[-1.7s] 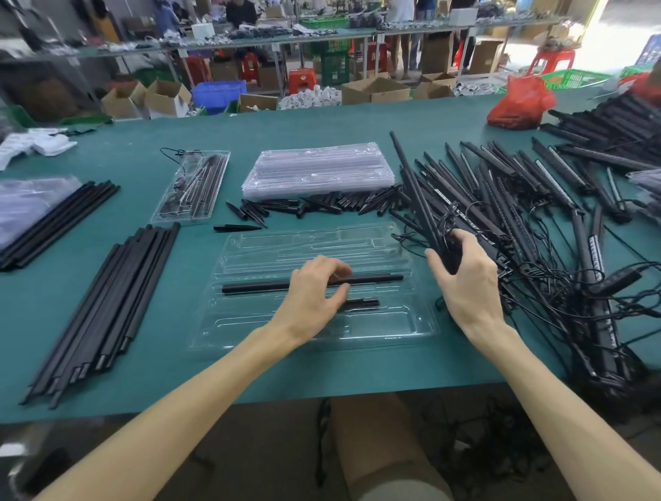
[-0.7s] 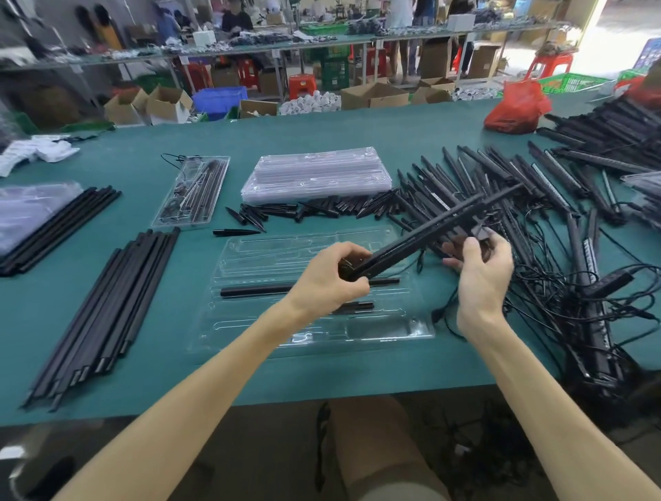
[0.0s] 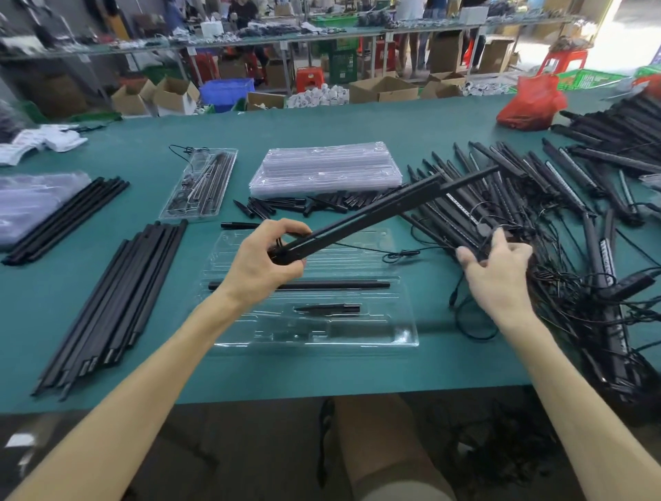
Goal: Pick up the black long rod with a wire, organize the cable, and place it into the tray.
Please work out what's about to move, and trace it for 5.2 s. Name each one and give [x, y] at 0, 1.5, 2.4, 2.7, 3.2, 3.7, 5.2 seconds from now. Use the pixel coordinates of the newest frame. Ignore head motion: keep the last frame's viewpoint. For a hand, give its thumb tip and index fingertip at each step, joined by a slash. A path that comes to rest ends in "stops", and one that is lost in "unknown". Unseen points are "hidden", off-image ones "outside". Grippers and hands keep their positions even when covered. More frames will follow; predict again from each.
black long rod with wire: [374, 214] [359, 278] [328, 286] [313, 291] [300, 296] [305, 299] [291, 298]
left hand: [303, 263]/[311, 232] [271, 305]/[287, 271] [271, 296]/[265, 288] [262, 301]/[255, 295] [246, 310]/[244, 297] [252, 298]/[252, 289] [216, 294]/[223, 291]
right hand: [463, 248]/[495, 235] [398, 261]/[406, 257] [390, 287]/[391, 271] [381, 296]/[383, 289] [366, 300]/[364, 292] [362, 304]/[364, 289] [352, 299]/[357, 287]

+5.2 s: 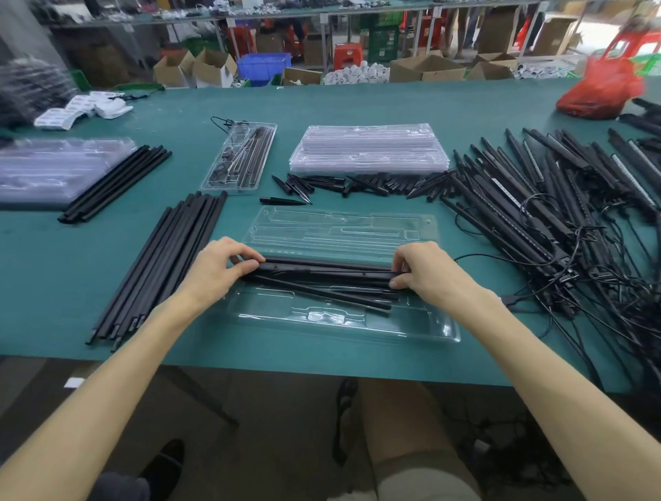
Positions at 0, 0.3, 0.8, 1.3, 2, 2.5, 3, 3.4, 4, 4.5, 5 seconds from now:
black long rod with wire: [328, 276] [323, 276] [324, 275] [323, 275] [325, 275] [324, 277] [322, 278] [345, 276] [341, 286] [341, 284] [345, 282]
left hand: [256, 266]/[262, 263] [246, 268]/[256, 262] [245, 270]/[253, 261] [244, 270]/[245, 261] [249, 274]/[241, 267] [249, 267]/[246, 259] [247, 270]/[245, 263] [247, 269]/[240, 258] stops
right hand: [390, 283]/[397, 271] [391, 281]/[397, 271] [390, 279]/[394, 271] [392, 277]/[398, 280] [384, 276]/[401, 279] [386, 278]/[398, 273] [364, 285]/[382, 269] [262, 263]/[273, 255] [249, 262]/[259, 266] [254, 261]/[262, 263] [273, 256]/[276, 259]

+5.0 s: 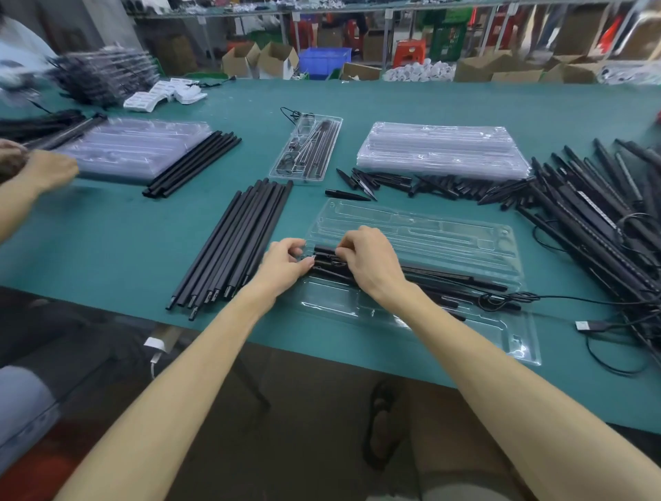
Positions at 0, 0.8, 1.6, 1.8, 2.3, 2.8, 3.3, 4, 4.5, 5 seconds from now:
black long rod with wire: [408, 281] [403, 279] [418, 278] [405, 274] [402, 267] [404, 267] [413, 269] [405, 269] [400, 268] [407, 266]
clear plastic hinged tray: [413, 277] [413, 277] [418, 272] [411, 264] [407, 258] stops
left hand: [311, 260]/[303, 242] [316, 249]/[301, 229] [433, 289]/[442, 260] [433, 278]/[437, 250] [422, 259]/[432, 241] [416, 260]/[428, 241] [421, 264]/[428, 241] stops
right hand: [340, 246]/[342, 250] [490, 273]/[496, 275] [517, 289]/[518, 288] [518, 286]/[525, 291] [530, 300]/[551, 311] [542, 298]/[549, 301] [494, 251]/[492, 252] [613, 274]/[606, 279] [560, 291]/[593, 295] [570, 226]/[572, 231]

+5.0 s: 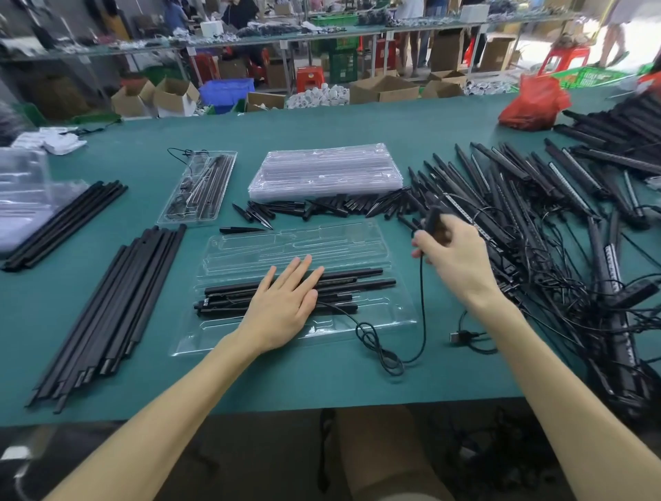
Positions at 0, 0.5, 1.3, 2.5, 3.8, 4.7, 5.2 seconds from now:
left hand: [313, 289]/[319, 263] [313, 288]/[320, 263] [265, 277]/[278, 272] [288, 315]/[287, 293] [319, 310]/[325, 291] [319, 312]/[325, 293] [319, 312]/[329, 298]
right hand: [418, 233]/[422, 237] [350, 247]/[346, 239] [335, 297]/[326, 299] [302, 315]/[303, 315] [385, 315]/[391, 277] [399, 283]/[396, 279] [404, 293]/[394, 295]

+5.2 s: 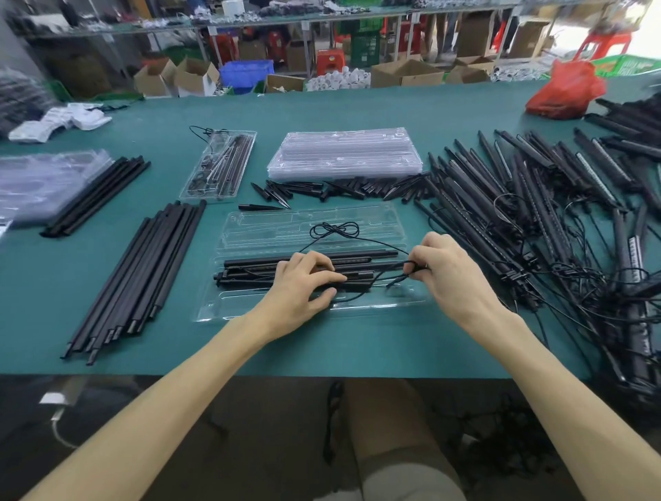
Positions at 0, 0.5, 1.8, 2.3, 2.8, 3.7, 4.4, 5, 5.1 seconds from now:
left hand: [334, 288]/[344, 276] [335, 288]/[346, 276] [343, 284]/[343, 280] [353, 287]/[348, 276] [353, 289]/[359, 273] [360, 277]/[358, 278] [368, 285]/[357, 278] [376, 287]/[359, 279] [384, 287]/[366, 279]
right hand: [419, 273]/[409, 274] [399, 277]/[398, 278] [371, 281]/[391, 287] [372, 288]/[388, 278] [375, 288]/[388, 284] [371, 296]/[375, 288] [375, 287]/[388, 284] [381, 294]/[376, 280] [389, 293]/[379, 280]

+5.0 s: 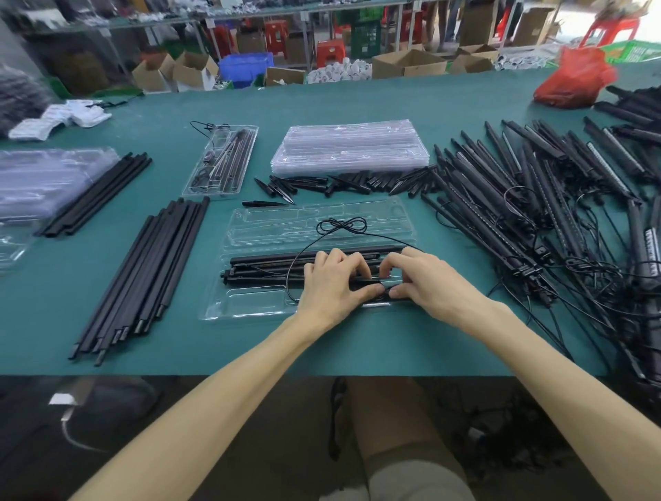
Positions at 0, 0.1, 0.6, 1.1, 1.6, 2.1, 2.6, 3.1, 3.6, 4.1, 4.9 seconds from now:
black long rod with wire: [315, 271] [323, 269] [335, 266] [340, 264] [339, 269] [341, 266] [337, 267] [331, 267] [330, 266] [335, 261] [334, 267]
clear plastic hinged tray: [318, 260] [326, 258] [338, 256] [338, 256] [338, 256] [338, 256] [338, 256] [338, 256] [338, 256] [337, 247] [336, 253]
left hand: [385, 283]/[367, 275] [393, 283]/[375, 275] [402, 282]/[387, 272] [323, 238]/[311, 232] [281, 250]/[277, 254] [334, 248]/[337, 222] [257, 216]/[248, 217] [198, 270]/[192, 241] [203, 266]/[214, 251] [253, 233]/[242, 211] [240, 223]/[262, 242]
right hand: [391, 290]/[386, 276] [399, 289]/[388, 276] [407, 293]/[404, 281] stops

